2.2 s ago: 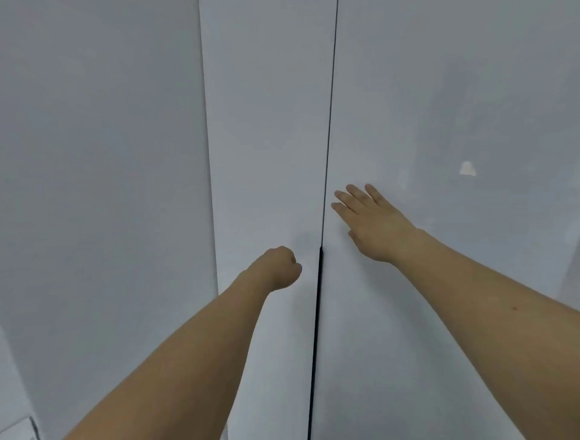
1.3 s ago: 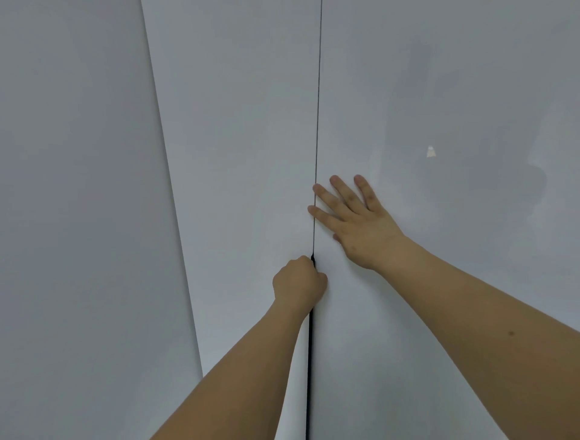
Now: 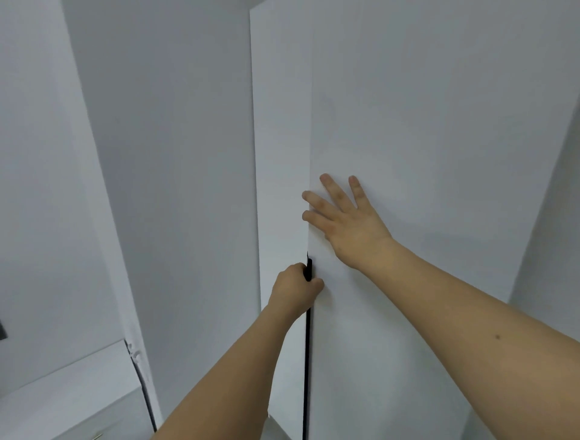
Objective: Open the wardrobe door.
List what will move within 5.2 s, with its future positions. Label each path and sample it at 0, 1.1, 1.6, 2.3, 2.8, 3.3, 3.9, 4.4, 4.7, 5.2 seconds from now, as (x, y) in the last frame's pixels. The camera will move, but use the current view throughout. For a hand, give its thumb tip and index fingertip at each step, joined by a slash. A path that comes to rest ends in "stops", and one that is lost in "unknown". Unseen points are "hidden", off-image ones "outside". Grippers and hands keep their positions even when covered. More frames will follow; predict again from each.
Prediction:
white wardrobe door with black handle: (421, 218) (529, 303) (532, 290) (533, 310) (533, 310) (533, 310) (533, 310) hidden hidden hidden
plain white wardrobe door: (283, 209) (283, 209) (283, 209) (283, 209) (297, 196) (299, 196) (247, 205) (199, 207) (193, 204) (191, 202)
left hand: (313, 281)/(305, 284) outside outside (239, 271)/(249, 247) (316, 253)/(334, 241) (332, 250)/(343, 242) (266, 269)/(271, 264) (190, 257)/(186, 263) (179, 250)/(188, 245) (175, 251)/(187, 245)
right hand: (332, 223)/(304, 203) (552, 366)/(470, 300) (489, 339)/(447, 290) (301, 212)/(311, 193) (338, 166)/(350, 167) (344, 165)/(339, 178) (257, 173)/(264, 188) (187, 187)/(198, 178) (186, 205)/(187, 194) (195, 211)/(190, 201)

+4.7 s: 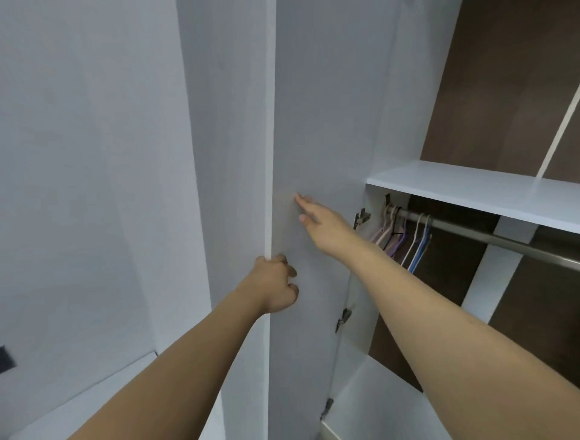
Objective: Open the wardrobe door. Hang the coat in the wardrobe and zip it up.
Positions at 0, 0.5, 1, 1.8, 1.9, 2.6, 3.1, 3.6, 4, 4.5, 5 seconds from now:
plain white wardrobe door: (315, 213) (315, 211) (313, 221) (314, 245) stops
left hand: (290, 282)/(293, 269) (281, 281)/(288, 268) (293, 270)/(289, 243) (173, 398)/(142, 351) outside unknown
right hand: (303, 214)/(297, 194) (310, 221)/(298, 204) (340, 255)/(344, 230) (240, 367)/(233, 316) (182, 435)/(174, 370) unknown

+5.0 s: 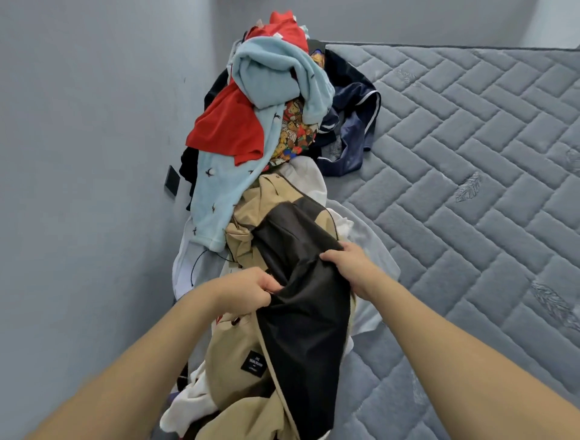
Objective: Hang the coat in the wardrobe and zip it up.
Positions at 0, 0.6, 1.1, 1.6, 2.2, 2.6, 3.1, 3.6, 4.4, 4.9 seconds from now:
tan and black coat: (285, 313) (424, 326) hidden hidden hidden hidden hidden hidden hidden hidden
left hand: (266, 300)/(289, 310) (454, 207)/(482, 194) unknown
right hand: (318, 254)/(316, 254) outside unknown

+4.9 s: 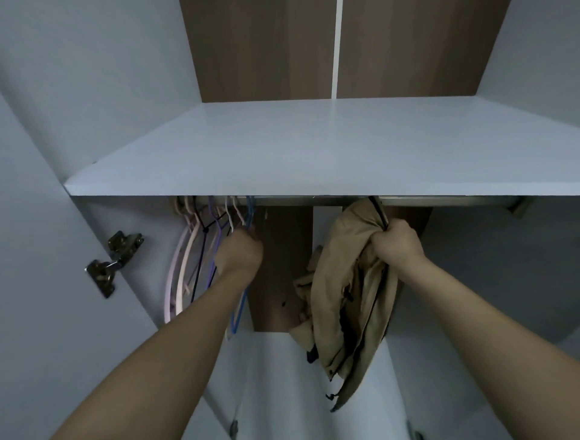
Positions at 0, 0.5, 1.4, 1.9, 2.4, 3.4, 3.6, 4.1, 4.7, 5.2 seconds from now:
tan and black coat: (349, 295) (363, 348) (421, 431) (440, 398) (490, 405) outside (411, 434) (345, 377) (289, 323) (255, 307)
blue hanger: (244, 277) (305, 335) (375, 346) (401, 224) (449, 253) (439, 231) (414, 252) (304, 230) (273, 225) (270, 221)
left hand: (250, 233)/(246, 240) (299, 308)/(289, 352) (374, 342)/(353, 384) (352, 424)/(325, 395) (337, 380)/(351, 376) (387, 306)/(418, 253) (381, 304)/(367, 332) (290, 277)/(285, 281) (261, 258)/(262, 258) (280, 318)/(276, 296)
right hand: (378, 236)/(374, 237) (378, 251)/(378, 250) (411, 288)/(407, 283) (465, 212)/(451, 207) (553, 236)/(541, 234) (498, 260)/(471, 239) (445, 270)/(440, 257) (356, 266)/(348, 256) (311, 258)/(305, 259) (291, 293)/(295, 286)

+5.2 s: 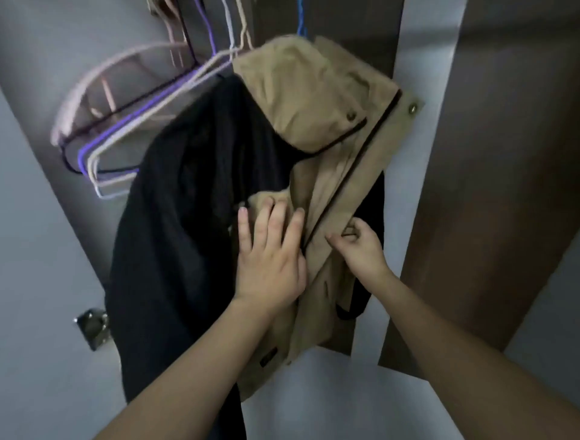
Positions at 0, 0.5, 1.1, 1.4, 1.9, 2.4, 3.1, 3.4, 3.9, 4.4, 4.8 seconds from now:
tan and black coat: (258, 231) (253, 256) (271, 288) (267, 295) (276, 310) (280, 314) (286, 344) (286, 349) (287, 343) (285, 352) (285, 347)
left hand: (295, 259)/(294, 215) (295, 352)/(284, 344) (315, 394)/(322, 401) (318, 414)/(315, 426) (305, 418)/(304, 414) (320, 411)/(324, 403) outside/(322, 439) outside outside (328, 433)/outside (325, 433)/outside
right hand: (325, 230)/(333, 223) (330, 301)/(326, 303) (338, 378)/(344, 372) (329, 412)/(338, 407) (344, 411)/(342, 409) outside outside/(351, 438) (348, 436)/(348, 430) (346, 429)/(346, 423) (343, 432)/(339, 423) (341, 434)/(334, 419)

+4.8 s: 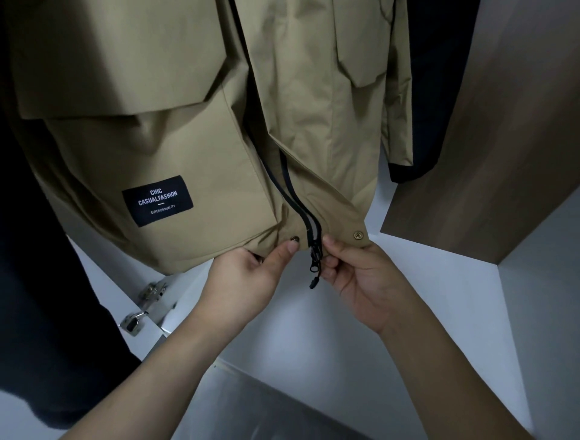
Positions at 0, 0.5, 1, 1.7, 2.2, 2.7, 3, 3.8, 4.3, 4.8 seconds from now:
tan and black coat: (222, 77) (228, 83) (226, 81) (225, 77) (218, 48) (206, 19) (207, 24) (208, 18) (211, 12) outside
left hand: (294, 240)/(253, 291) (293, 249)/(265, 295) (308, 249)/(288, 286) (293, 263)/(290, 276) (300, 227)/(290, 231) (306, 221)/(299, 228) (311, 236)/(286, 219) (304, 182)/(304, 189) (312, 170)/(306, 171) (321, 97)/(323, 76)
right hand: (320, 239)/(313, 228) (319, 237)/(316, 225) (318, 233)/(318, 232) (315, 240)/(316, 237) (307, 246)/(311, 239) (305, 254)/(302, 250) (306, 255)/(320, 275) (355, 221)/(385, 224) (325, 231)/(337, 238) (314, 180)/(325, 170)

